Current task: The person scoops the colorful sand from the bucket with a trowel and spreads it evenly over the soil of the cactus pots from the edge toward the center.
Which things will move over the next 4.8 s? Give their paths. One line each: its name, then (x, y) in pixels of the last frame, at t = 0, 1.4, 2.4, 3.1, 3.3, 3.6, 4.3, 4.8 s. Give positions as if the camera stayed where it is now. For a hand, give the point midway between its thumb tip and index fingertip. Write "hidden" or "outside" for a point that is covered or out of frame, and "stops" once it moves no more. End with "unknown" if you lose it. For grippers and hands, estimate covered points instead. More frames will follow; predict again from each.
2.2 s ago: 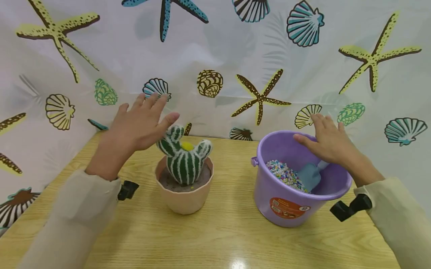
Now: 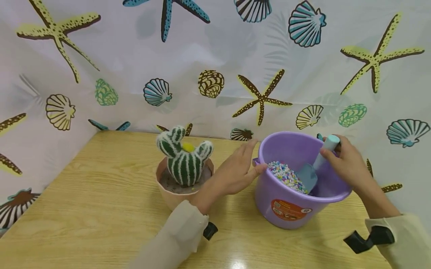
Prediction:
light blue plastic trowel: (317, 166) (317, 163) (310, 158) (302, 165) (302, 165) (301, 166) (304, 159) (307, 155)
left hand: (246, 149) (252, 156) stops
right hand: (302, 141) (303, 134) (307, 135) (299, 137) (299, 138) (297, 138) (308, 136) (312, 134)

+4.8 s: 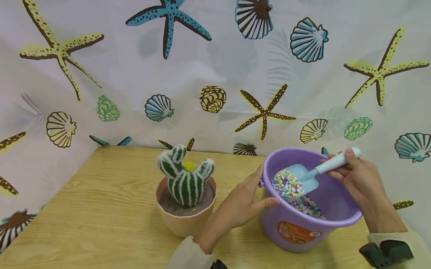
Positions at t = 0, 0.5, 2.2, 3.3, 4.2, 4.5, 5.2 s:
light blue plastic trowel: (315, 172) (315, 173) (318, 170) (309, 162) (292, 159) (285, 159) (270, 162)
left hand: (256, 173) (254, 175) (195, 202) (164, 184) (166, 184) stops
right hand: (319, 149) (321, 147) (327, 149) (322, 145) (308, 141) (302, 142) (288, 143)

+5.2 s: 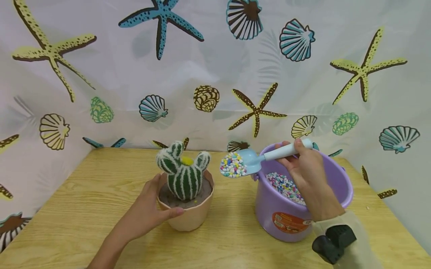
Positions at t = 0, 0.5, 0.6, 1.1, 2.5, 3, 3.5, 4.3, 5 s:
light blue plastic trowel: (263, 158) (256, 158) (254, 159) (244, 162) (238, 161) (230, 164) (232, 164) (251, 158) (281, 152)
left hand: (166, 183) (167, 183) (167, 183) (167, 183) (168, 183) (168, 182) (167, 183) (158, 184) (168, 200)
right hand: (280, 139) (270, 138) (268, 139) (256, 140) (242, 133) (233, 136) (236, 135) (258, 129) (291, 124)

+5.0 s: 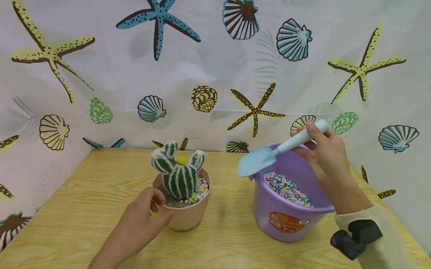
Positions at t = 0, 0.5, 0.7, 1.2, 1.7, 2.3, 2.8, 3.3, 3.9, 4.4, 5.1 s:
light blue plastic trowel: (277, 152) (293, 153) (297, 154) (304, 160) (302, 169) (300, 169) (298, 168) (302, 168) (308, 167) (316, 168) (325, 163)
purple plastic bucket: (298, 193) (298, 193) (298, 193) (298, 193) (298, 193) (298, 193) (297, 192) (297, 191) (308, 192) (314, 191) (315, 190)
left hand: (165, 200) (193, 205) (201, 203) (214, 192) (227, 181) (243, 173) (251, 172) (251, 172) (262, 170) (269, 170) (268, 169)
right hand: (287, 123) (304, 126) (310, 127) (314, 133) (304, 137) (296, 143) (292, 142) (294, 141) (299, 140) (306, 141) (318, 137)

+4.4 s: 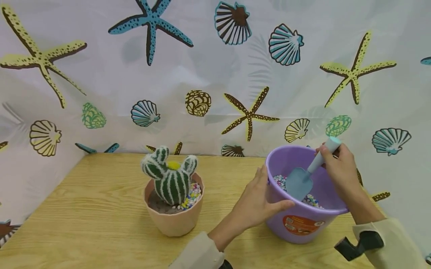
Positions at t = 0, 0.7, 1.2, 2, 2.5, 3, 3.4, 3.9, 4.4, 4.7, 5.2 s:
light blue plastic trowel: (309, 172) (319, 166) (318, 164) (300, 167) (302, 172) (302, 174) (307, 168) (312, 165) stops
right hand: (299, 144) (311, 141) (309, 142) (298, 141) (298, 145) (299, 146) (305, 144) (312, 143) (316, 141) stops

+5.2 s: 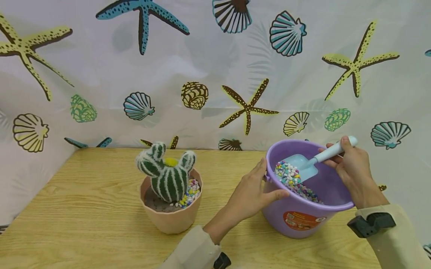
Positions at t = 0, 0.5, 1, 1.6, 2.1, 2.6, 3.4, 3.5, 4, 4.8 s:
light blue plastic trowel: (315, 161) (315, 157) (317, 155) (315, 155) (309, 155) (302, 155) (292, 154) (291, 154) (280, 155) (268, 158)
right hand: (317, 136) (320, 135) (327, 137) (327, 137) (321, 138) (314, 137) (306, 136) (305, 136) (296, 137) (284, 138)

